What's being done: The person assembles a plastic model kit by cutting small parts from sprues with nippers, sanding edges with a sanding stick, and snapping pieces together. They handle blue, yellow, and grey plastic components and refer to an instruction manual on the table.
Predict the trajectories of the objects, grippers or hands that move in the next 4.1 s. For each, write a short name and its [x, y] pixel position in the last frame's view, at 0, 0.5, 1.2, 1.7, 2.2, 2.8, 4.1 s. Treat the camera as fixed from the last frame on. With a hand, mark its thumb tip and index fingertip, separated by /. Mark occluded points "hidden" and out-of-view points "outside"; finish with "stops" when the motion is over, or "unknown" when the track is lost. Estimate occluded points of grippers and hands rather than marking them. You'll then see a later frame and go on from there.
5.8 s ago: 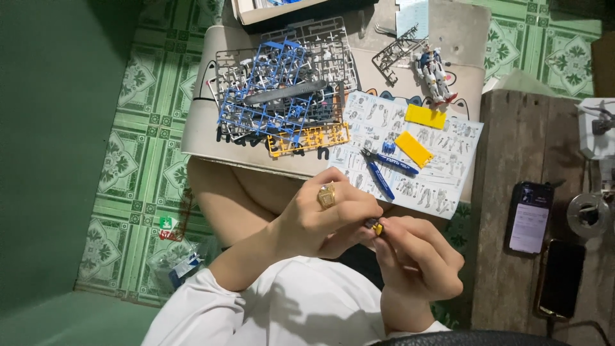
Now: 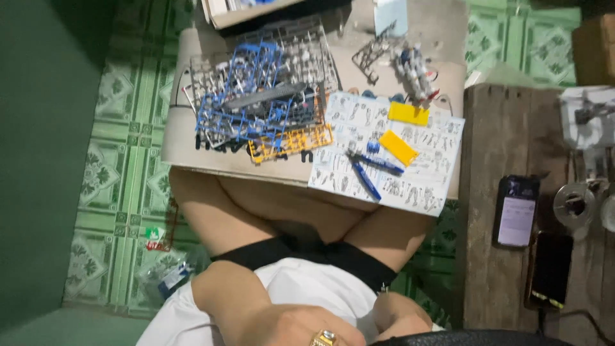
small grey and yellow model part: hidden hidden [364, 269] [347, 231] [333, 202] hidden hidden
blue-handled nippers: [368, 168] [368, 168] [368, 168] [368, 168] [368, 168] [368, 168] [383, 176]

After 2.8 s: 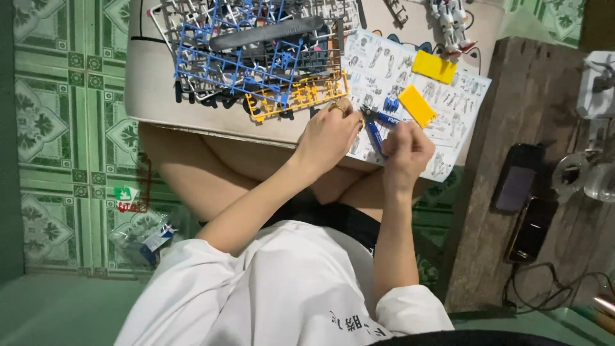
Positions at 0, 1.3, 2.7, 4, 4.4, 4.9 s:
blue-handled nippers: [377, 123] [407, 143] [409, 154] [396, 150] stops
left hand: [358, 122]/[360, 118] [358, 129]/[363, 125] [350, 135]/[353, 117] [351, 133]/[355, 119] stops
right hand: [399, 124]/[391, 149] [390, 119]/[380, 126] [424, 134]/[411, 146] [403, 129]/[392, 142] [411, 131]/[391, 146] [411, 134]/[391, 148]

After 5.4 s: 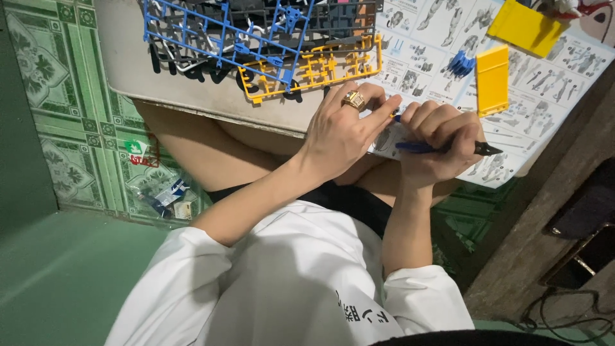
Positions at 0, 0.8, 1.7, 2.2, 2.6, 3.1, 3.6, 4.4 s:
blue-handled nippers: [444, 143] [427, 150] [444, 143] [443, 144] [447, 148] [448, 140] [468, 146] [451, 134]
left hand: [392, 111]/[401, 98] [392, 103]/[396, 97] [385, 112]/[400, 94] [389, 110]/[401, 100] [388, 113]/[401, 102] [387, 116]/[402, 103] [402, 119]/[401, 98] [397, 113]/[404, 106]
right hand: [478, 130]/[439, 142] [433, 128]/[409, 148] [472, 126]/[439, 140] [474, 127]/[441, 141] [480, 133]/[447, 147] [482, 136]/[446, 142] [506, 129]/[464, 145] [482, 111]/[443, 135]

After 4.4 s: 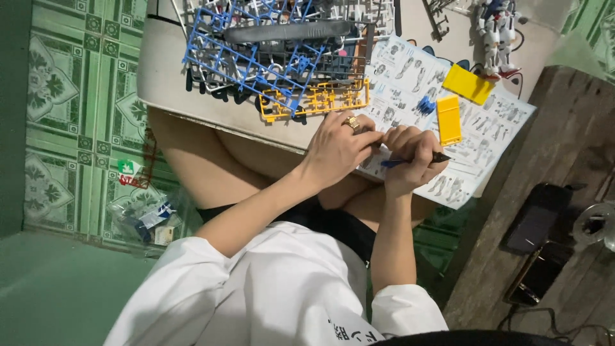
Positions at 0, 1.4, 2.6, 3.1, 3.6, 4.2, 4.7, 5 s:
right hand: [433, 141]/[408, 160] [431, 129]/[410, 152] [444, 127]/[421, 152] [437, 133]/[414, 154] [424, 151]/[402, 164] [422, 148]/[399, 165] [447, 136]/[425, 156] [454, 137]/[429, 156]

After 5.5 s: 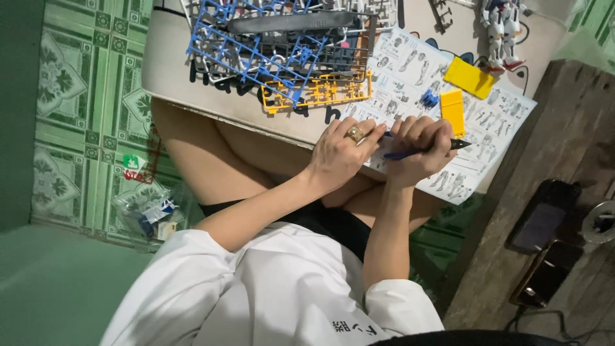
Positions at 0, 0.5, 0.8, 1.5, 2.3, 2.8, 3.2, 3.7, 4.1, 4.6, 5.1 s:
small grey and yellow model part: hidden hidden hidden hidden [403, 195] [403, 229] [411, 216] [392, 159] [382, 132] [377, 132] [375, 132]
blue-handled nippers: [423, 147] [423, 146] [425, 148] [426, 146] [436, 143] [434, 146] [434, 145] [437, 146] [426, 148] [418, 147] [416, 146]
left hand: [382, 140]/[386, 123] [381, 140]/[388, 122] [381, 140]/[388, 122] [382, 139]/[389, 122] [404, 203]/[408, 186] [401, 248]/[406, 219] [404, 231]/[412, 203] [371, 137]/[383, 128] [378, 135]/[379, 127] stops
right hand: [452, 128]/[427, 147] [448, 125]/[424, 147] [448, 129]/[424, 149] [440, 126]/[417, 149] [468, 122]/[439, 139] [462, 124]/[434, 141] [464, 123]/[435, 140] [466, 125]/[435, 143] [449, 127]/[417, 146] [440, 127]/[413, 145] [434, 126]/[409, 144]

